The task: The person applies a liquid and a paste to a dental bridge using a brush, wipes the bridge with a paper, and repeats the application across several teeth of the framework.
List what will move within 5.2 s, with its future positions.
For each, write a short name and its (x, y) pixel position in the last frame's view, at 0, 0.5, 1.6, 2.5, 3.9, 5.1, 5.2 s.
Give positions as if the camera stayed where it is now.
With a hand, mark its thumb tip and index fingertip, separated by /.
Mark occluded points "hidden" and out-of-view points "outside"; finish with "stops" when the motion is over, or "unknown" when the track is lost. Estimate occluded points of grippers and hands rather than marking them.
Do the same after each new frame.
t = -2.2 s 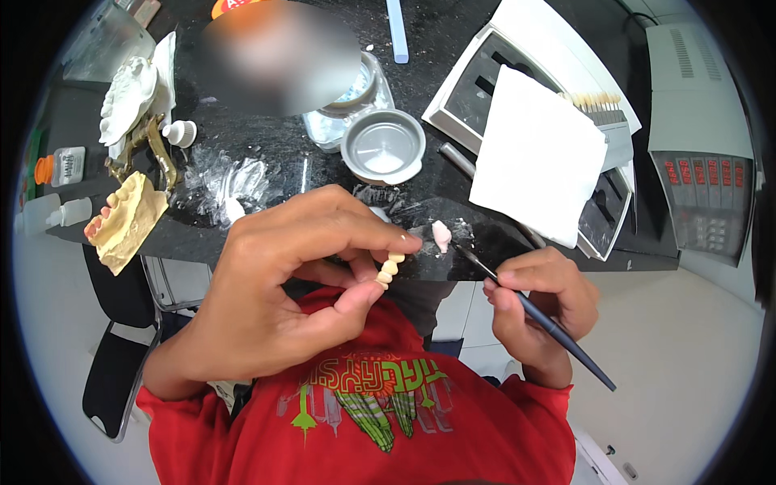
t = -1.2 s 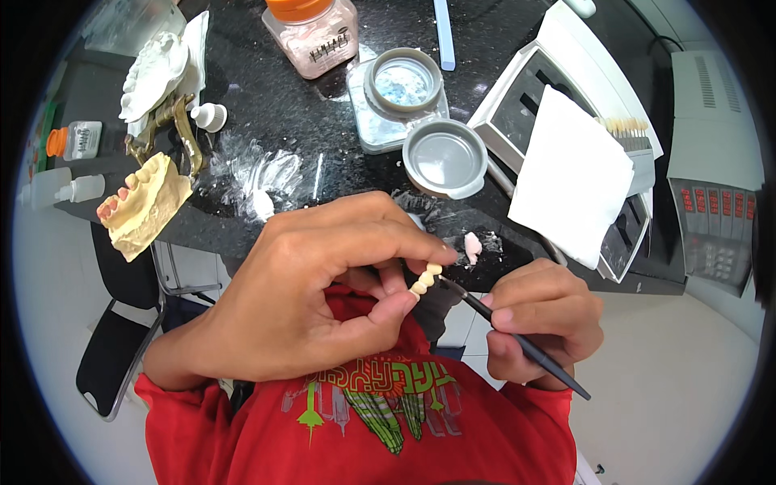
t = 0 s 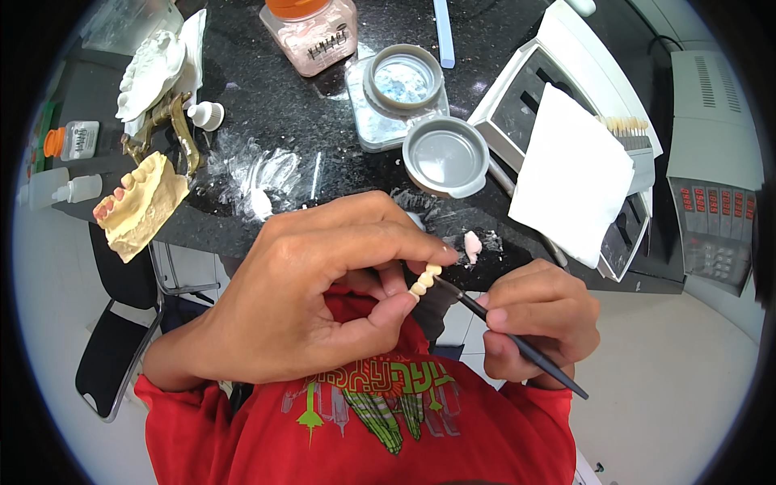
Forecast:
cream dental bridge: (424, 280) (425, 284) (427, 288) (424, 280) (426, 284) (449, 267) (449, 265)
dark-handled brush: (513, 336) (513, 337) (557, 332) (540, 333) (509, 340) (613, 136) (609, 134)
left hand: (395, 298)/(448, 254) (397, 299)/(449, 257) (396, 301)/(453, 261) (391, 295)/(447, 255) (396, 299)/(450, 258) (426, 286)/(470, 239) (425, 285)/(467, 242)
right hand: (473, 323)/(487, 312) (475, 322)/(487, 311) (517, 319)/(538, 304) (494, 319)/(518, 302) (460, 328)/(485, 312) (628, 202)/(641, 168) (610, 249)/(620, 233)

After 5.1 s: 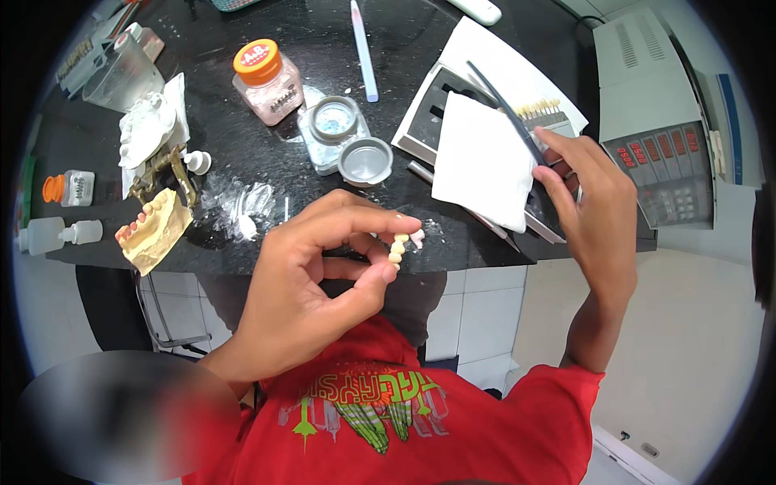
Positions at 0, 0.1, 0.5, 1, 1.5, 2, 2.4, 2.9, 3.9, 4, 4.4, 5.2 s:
cream dental bridge: (398, 250) (398, 250) (390, 250) (390, 255) (394, 260) (396, 259) (394, 259) (393, 258) (416, 241) (428, 233) (443, 228) (444, 225)
silver craft knife: (467, 207) (467, 207) (458, 223) (469, 292) (474, 294) (477, 293) (473, 291) (547, 278) (457, 148) stops
left hand: (383, 269)/(409, 225) (383, 269)/(408, 229) (377, 271)/(405, 234) (374, 275)/(406, 235) (375, 280)/(409, 235) (375, 281)/(408, 233) (375, 281)/(408, 233) (371, 279)/(404, 234) (400, 262)/(419, 222) (412, 255)/(430, 216) (426, 245)/(437, 210) (426, 242)/(439, 207)
right hand: (550, 171)/(552, 139) (540, 213)/(542, 196) (497, 248)/(492, 221) (447, 295)/(466, 276) (449, 290)/(458, 274) (445, 296)/(461, 279) (452, 290)/(459, 273) (511, 289)/(552, 264) (475, 213)/(470, 193) (473, 219)/(470, 194) (473, 232)/(463, 207) (475, 228)/(470, 208)

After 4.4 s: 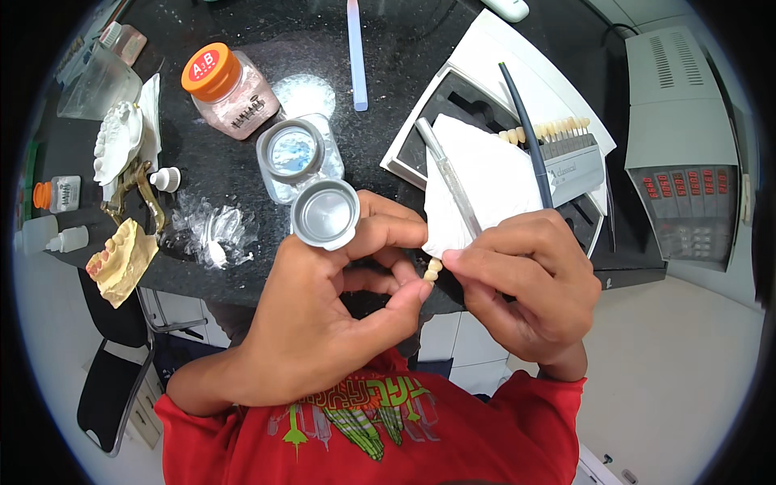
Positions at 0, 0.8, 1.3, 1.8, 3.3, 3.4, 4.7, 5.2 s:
cream dental bridge: (433, 269) (434, 267) (429, 268) (364, 285) (356, 291) (356, 290) (357, 299) (362, 302)
dark-handled brush: (531, 139) (531, 139) (531, 139) (532, 142) (487, 341) (490, 343) (472, 354) (443, 358)
white paper tissue: (481, 182) (481, 183) (476, 181) (494, 199) stops
left hand: (411, 287)/(428, 248) (412, 284)/(431, 244) (412, 285)/(426, 246) (364, 305)/(372, 254) (339, 309)/(365, 266) (339, 309)/(365, 266) (340, 315)/(368, 275) (342, 319)/(375, 279)
right hand: (470, 272)/(458, 252) (472, 267)/(466, 254) (463, 286)/(451, 253) (552, 204)/(564, 184) (478, 394)/(468, 300) (471, 381)/(466, 304) (441, 328)/(460, 323) (411, 345)/(432, 335)

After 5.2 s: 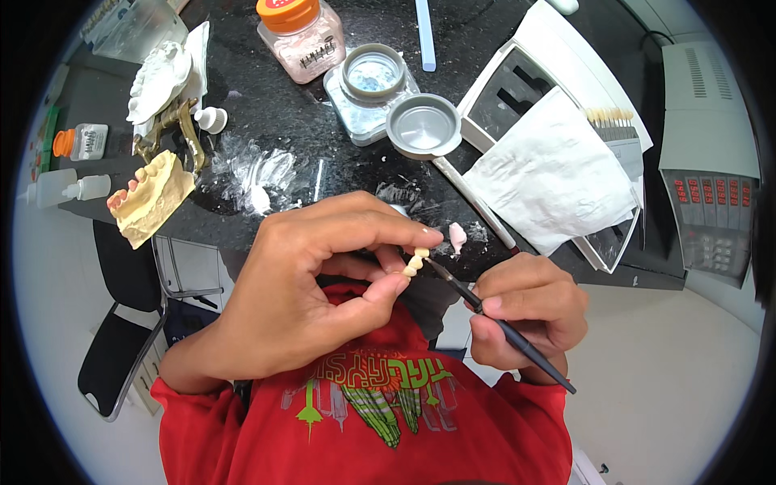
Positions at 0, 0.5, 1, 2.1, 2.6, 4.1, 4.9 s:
cream dental bridge: (415, 262) (414, 262) (413, 262) (413, 270) (447, 255) (494, 243) (517, 259)
dark-handled brush: (500, 323) (499, 321) (496, 321) (499, 322) (626, 249) (679, 310) (623, 281)
left hand: (391, 279)/(432, 238) (389, 280)/(434, 238) (387, 278)/(431, 235) (386, 285)/(434, 241) (428, 277)/(463, 222) (482, 272)/(497, 178) (450, 323)/(393, 182)
right hand: (458, 313)/(486, 299) (457, 313)/(485, 299) (454, 311)/(479, 299) (461, 320)/(489, 301) (598, 168)/(618, 148) (672, 180)/(695, 152) (534, 250)/(549, 186)

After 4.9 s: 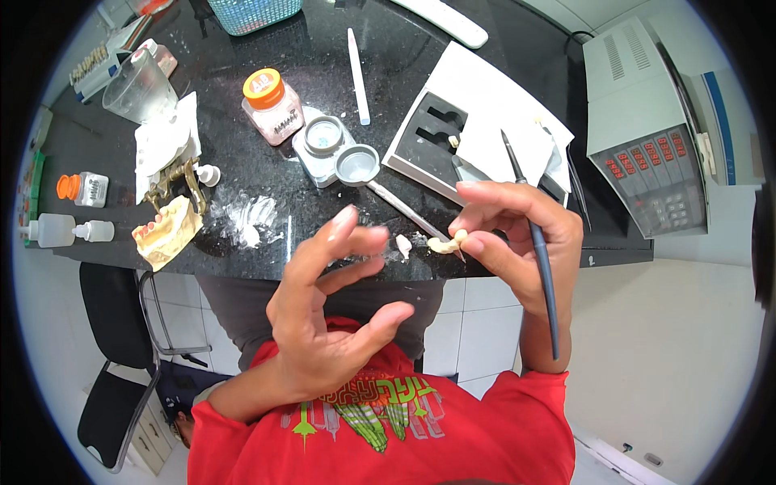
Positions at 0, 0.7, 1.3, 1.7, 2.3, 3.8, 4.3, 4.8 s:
cream dental bridge: (446, 245) (437, 276) (409, 280) (369, 262) (368, 262) (374, 260) stops
dark-handled brush: (537, 240) (546, 290) (510, 280) (484, 317) (480, 301) (440, 302) stops
left hand: (408, 307)/(346, 203) (367, 274)/(390, 253) (376, 277)/(382, 260) (349, 280)/(343, 265) (345, 279)/(343, 267) (369, 283)/(355, 263) (372, 284)/(357, 268) (373, 284)/(359, 270)
right hand: (459, 237)/(456, 187) (448, 284)/(470, 248) (436, 288)/(457, 236) (448, 302)/(454, 279) (440, 282)/(454, 273) (404, 298)/(417, 280) stops

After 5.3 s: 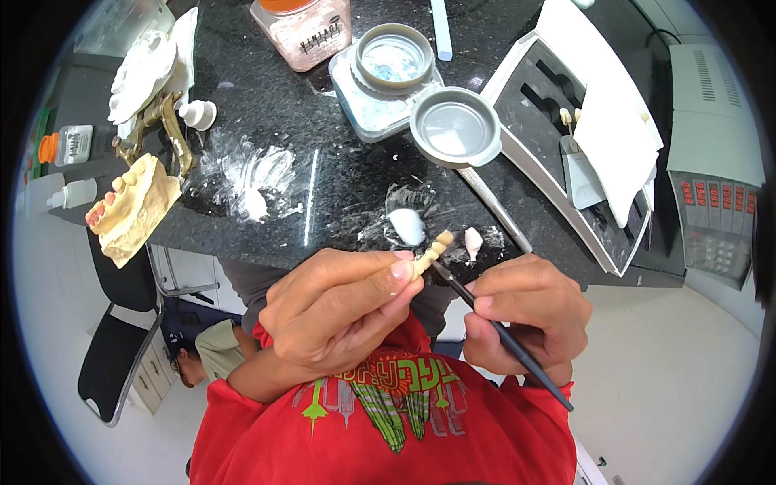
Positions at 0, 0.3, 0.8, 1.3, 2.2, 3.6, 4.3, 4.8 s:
dark-handled brush: (502, 331) (504, 332) (543, 325) (533, 330) (505, 334) (521, 335) (542, 329) (503, 336)
right hand: (455, 310)/(478, 298) (460, 316)/(486, 302) (506, 297)/(523, 289) (487, 309)/(512, 292) (459, 314)/(479, 302) (476, 320)/(503, 304) (499, 296)/(521, 288) (454, 319)/(480, 306)

